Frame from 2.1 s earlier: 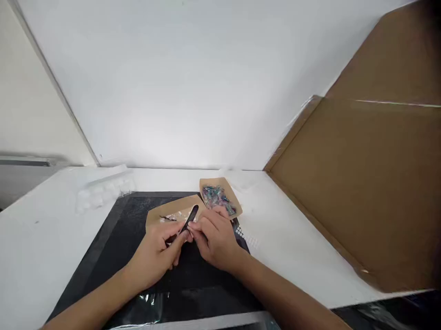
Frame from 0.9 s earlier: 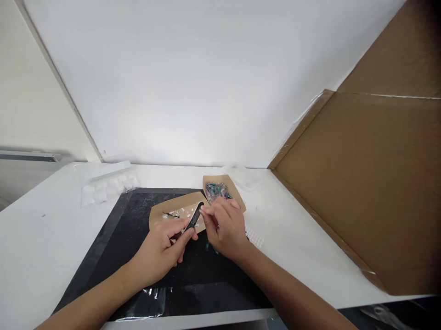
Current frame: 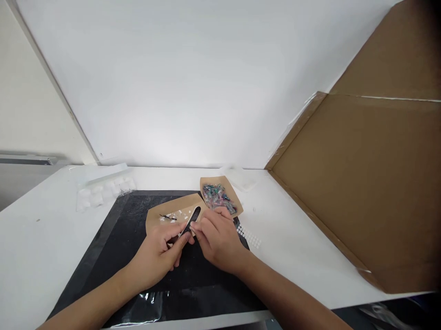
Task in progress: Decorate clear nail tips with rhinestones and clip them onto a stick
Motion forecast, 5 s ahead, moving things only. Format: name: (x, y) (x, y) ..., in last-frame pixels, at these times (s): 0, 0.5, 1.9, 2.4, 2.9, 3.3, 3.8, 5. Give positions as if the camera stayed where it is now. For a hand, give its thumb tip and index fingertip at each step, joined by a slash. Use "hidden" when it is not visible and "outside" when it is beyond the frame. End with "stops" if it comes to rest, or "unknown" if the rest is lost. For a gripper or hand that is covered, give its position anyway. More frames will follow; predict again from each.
translucent nail tip: (191, 225) (197, 215) (202, 213) (204, 212) (195, 219) (192, 222) (211, 201) (222, 201)
left hand: (192, 232)/(191, 244) (192, 234)/(193, 241) (184, 227)/(189, 214) (189, 228)/(189, 222) (190, 229)/(189, 227) (190, 228)/(189, 226) (187, 227)/(187, 222) (187, 227)/(186, 221)
right hand: (197, 223)/(199, 230) (201, 218)/(200, 220) (205, 214)/(205, 217) (207, 213)/(207, 216) (201, 219)/(202, 225) (198, 221)/(200, 228) (214, 203)/(215, 203) (224, 199)/(227, 198)

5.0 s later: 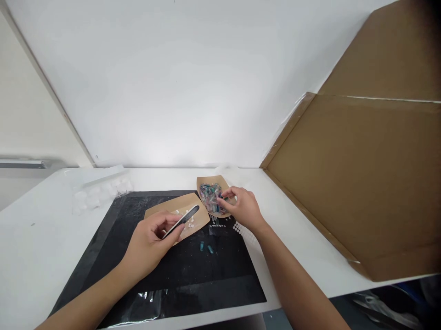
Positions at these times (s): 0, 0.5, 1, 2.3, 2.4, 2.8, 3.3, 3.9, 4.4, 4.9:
black curved nail file: (179, 224) (179, 224) (180, 225) (173, 218) (173, 217) (175, 218) (164, 215) (144, 218) stops
translucent nail tip: (218, 200) (217, 196) (221, 191) hidden hidden hidden hidden hidden hidden hidden
left hand: (183, 226)/(183, 220) (183, 227)/(184, 221) (184, 228)/(184, 223) (181, 218)/(178, 215) (182, 219)/(179, 216) (182, 221)/(179, 217) (174, 209)/(169, 210) (144, 199)/(149, 199) (140, 198)/(145, 196) (144, 198)/(147, 195)
right hand: (220, 198)/(223, 197) (219, 195)/(221, 194) (224, 189)/(224, 192) (222, 211)/(222, 202) (221, 210)/(221, 203) (222, 202)/(220, 198) (225, 192)/(225, 194) (258, 177)/(234, 178) (215, 210)/(212, 194) (219, 198)/(214, 195)

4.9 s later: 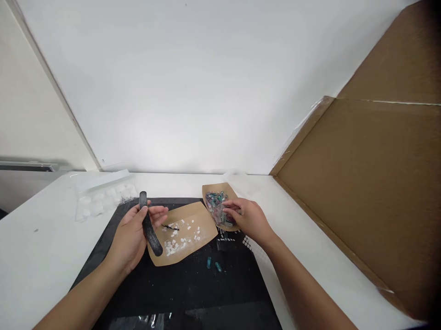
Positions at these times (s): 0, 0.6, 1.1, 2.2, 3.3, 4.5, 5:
black curved nail file: (147, 226) (155, 226) (163, 238) (182, 242) stops
pinkish nail tip: hidden hidden (222, 208) (194, 232) (197, 226) (191, 234) (191, 233)
left hand: (148, 207)/(151, 204) (166, 209)/(166, 210) (175, 215)/(174, 218) (190, 242)/(191, 252) (194, 248)/(192, 258) (191, 239)/(189, 255) (193, 239)/(193, 251)
right hand: (227, 208)/(222, 205) (227, 209)/(222, 205) (221, 206)/(224, 206) (201, 230)/(193, 230) (200, 231)/(200, 242) (196, 232)/(198, 240) (196, 230)/(200, 241)

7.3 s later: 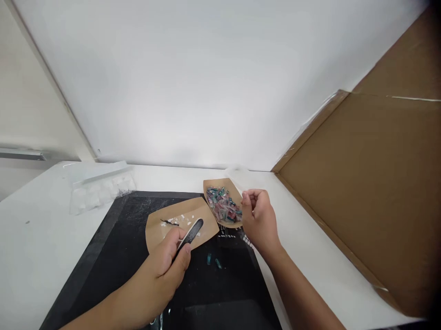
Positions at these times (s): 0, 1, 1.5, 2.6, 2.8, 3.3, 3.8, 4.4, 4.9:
black curved nail file: (185, 243) (181, 239) (167, 223) (178, 231) (178, 232) (178, 231) (178, 230) (175, 225) (174, 225)
pinkish nail tip: (243, 194) (230, 202) (232, 196) hidden hidden hidden hidden hidden hidden
left hand: (193, 242)/(189, 256) (189, 239)/(189, 245) (174, 224)/(179, 211) (184, 235)/(190, 229) (185, 236)/(191, 226) (182, 234)/(190, 225) (182, 233)/(187, 227) (181, 228)/(184, 223) (179, 227)/(183, 222)
right hand: (243, 195)/(244, 197) (233, 201)/(232, 204) (235, 196)/(228, 198) (262, 302)/(259, 302) (265, 290)/(253, 286) (241, 238)/(233, 222) (225, 233)/(224, 230) (226, 245)/(222, 248) (215, 257)/(215, 262)

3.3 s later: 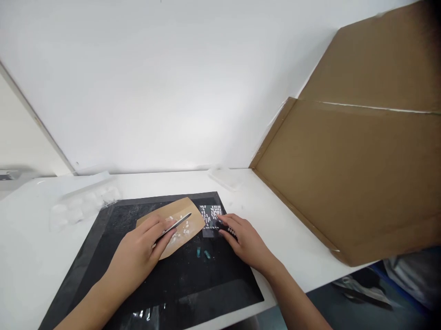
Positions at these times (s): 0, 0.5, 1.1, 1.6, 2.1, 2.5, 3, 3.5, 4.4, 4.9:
teal nail tip: (198, 252) (198, 252) (198, 252) hidden hidden hidden (256, 207) stops
left hand: (171, 232)/(178, 224) (171, 231)/(176, 225) (170, 227)/(172, 222) (168, 226)/(171, 222) (169, 228)/(173, 222) (169, 226)/(172, 221) (169, 227)/(172, 220) (171, 230)/(174, 222) (91, 203)/(100, 199) (113, 199)/(110, 197)
right hand: (225, 229)/(217, 217) (212, 227)/(211, 226) (213, 238)/(209, 241) (205, 251)/(204, 256) (258, 216)/(255, 218) (264, 207)/(266, 212) (259, 202)/(257, 207) (216, 206)/(210, 207) (217, 207)/(215, 193) (219, 206)/(216, 195)

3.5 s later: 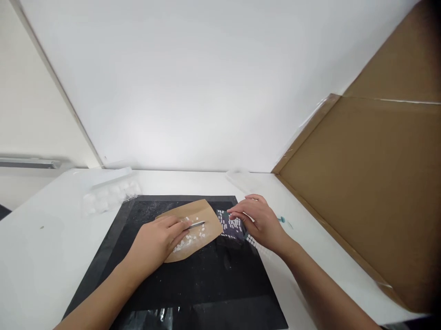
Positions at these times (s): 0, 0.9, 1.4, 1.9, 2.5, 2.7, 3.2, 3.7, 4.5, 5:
clear plastic nail tip piece: hidden hidden hidden hidden hidden hidden hidden (229, 213) (212, 267) (211, 254)
left hand: (187, 231)/(190, 223) (115, 196)/(122, 193) (134, 193)/(131, 191) (133, 185)/(127, 192) (151, 193)/(149, 196) (154, 197)/(152, 198) (153, 200)/(153, 200) (165, 212)/(171, 209) (208, 271)/(210, 256) (203, 256)/(209, 258)
right hand: (236, 212)/(229, 212) (236, 213)/(235, 197) (238, 212)/(235, 200) (262, 186)/(255, 181) (248, 189)/(244, 186) (249, 190)/(245, 188) (249, 183)/(252, 183) (236, 217)/(233, 217) (216, 258)/(213, 257) (215, 249)/(213, 249)

